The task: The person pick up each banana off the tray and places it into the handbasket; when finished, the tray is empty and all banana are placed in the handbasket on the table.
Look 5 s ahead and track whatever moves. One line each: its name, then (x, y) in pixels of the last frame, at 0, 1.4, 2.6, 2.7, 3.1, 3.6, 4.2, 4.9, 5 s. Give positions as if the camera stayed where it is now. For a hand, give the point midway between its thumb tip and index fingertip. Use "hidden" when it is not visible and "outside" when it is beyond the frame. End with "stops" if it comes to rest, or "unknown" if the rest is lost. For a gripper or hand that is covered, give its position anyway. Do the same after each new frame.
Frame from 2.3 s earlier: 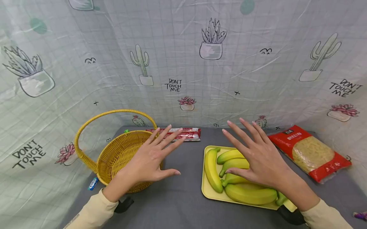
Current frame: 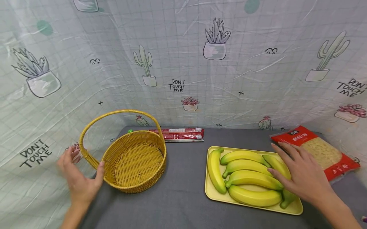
yellow-green banana: (282, 170) (281, 171) (282, 169) (282, 170) (285, 165) (275, 160) (259, 153) (238, 147) (233, 146)
left hand: (87, 154) (104, 163) stops
right hand: (269, 159) (276, 167) (278, 166) (278, 165) (280, 162) (269, 155) (252, 148) (231, 143) (227, 143)

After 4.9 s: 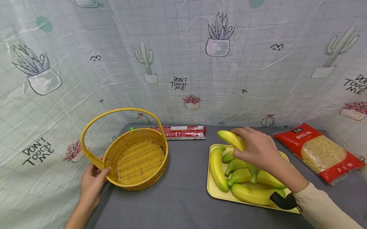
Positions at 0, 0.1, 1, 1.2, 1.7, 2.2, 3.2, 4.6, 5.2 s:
yellow-green banana: (240, 145) (235, 144) (198, 144) (187, 146) (158, 150) (140, 147) (135, 146) (146, 144) (149, 150)
right hand: (233, 141) (228, 141) (192, 142) (182, 144) (154, 150) (134, 150) (125, 150) (130, 144) (125, 149)

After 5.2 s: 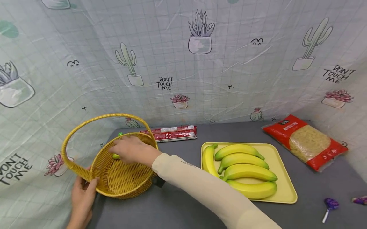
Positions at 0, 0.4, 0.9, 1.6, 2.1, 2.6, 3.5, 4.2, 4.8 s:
right hand: (112, 156) (113, 153) (116, 151) (132, 141) (151, 133) (170, 129) (202, 132) (225, 138) (234, 145)

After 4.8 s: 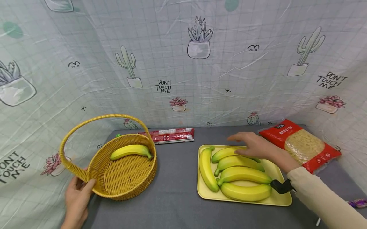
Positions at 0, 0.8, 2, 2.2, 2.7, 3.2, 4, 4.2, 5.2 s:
yellow-green banana: (231, 151) (234, 151) (239, 148) (238, 146) (232, 143) (226, 142) (205, 142) (199, 141) (167, 142)
right hand: (230, 147) (233, 150) (239, 150) (238, 149) (233, 146) (227, 144) (205, 145) (199, 144) (168, 145)

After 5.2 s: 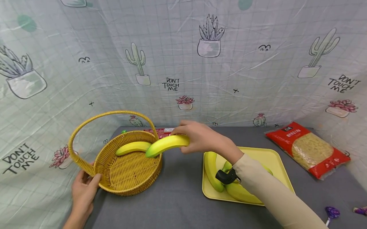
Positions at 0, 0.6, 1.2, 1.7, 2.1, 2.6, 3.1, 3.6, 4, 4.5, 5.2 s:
yellow-green banana: (175, 141) (161, 146) (145, 149) (134, 150) (132, 149) (129, 149) (128, 152) (129, 158) (132, 160) stops
right hand: (175, 144) (160, 148) (144, 150) (136, 153) (133, 154) (131, 153) (132, 153) (131, 157) (133, 156) (125, 161) (131, 168)

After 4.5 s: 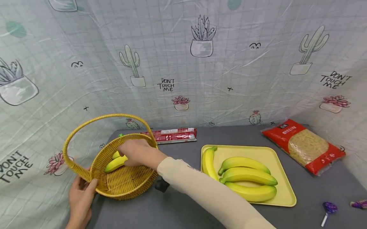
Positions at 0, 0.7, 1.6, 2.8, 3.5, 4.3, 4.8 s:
right hand: (121, 162) (127, 168) (162, 154) (220, 152) (237, 157) (242, 162) (243, 162)

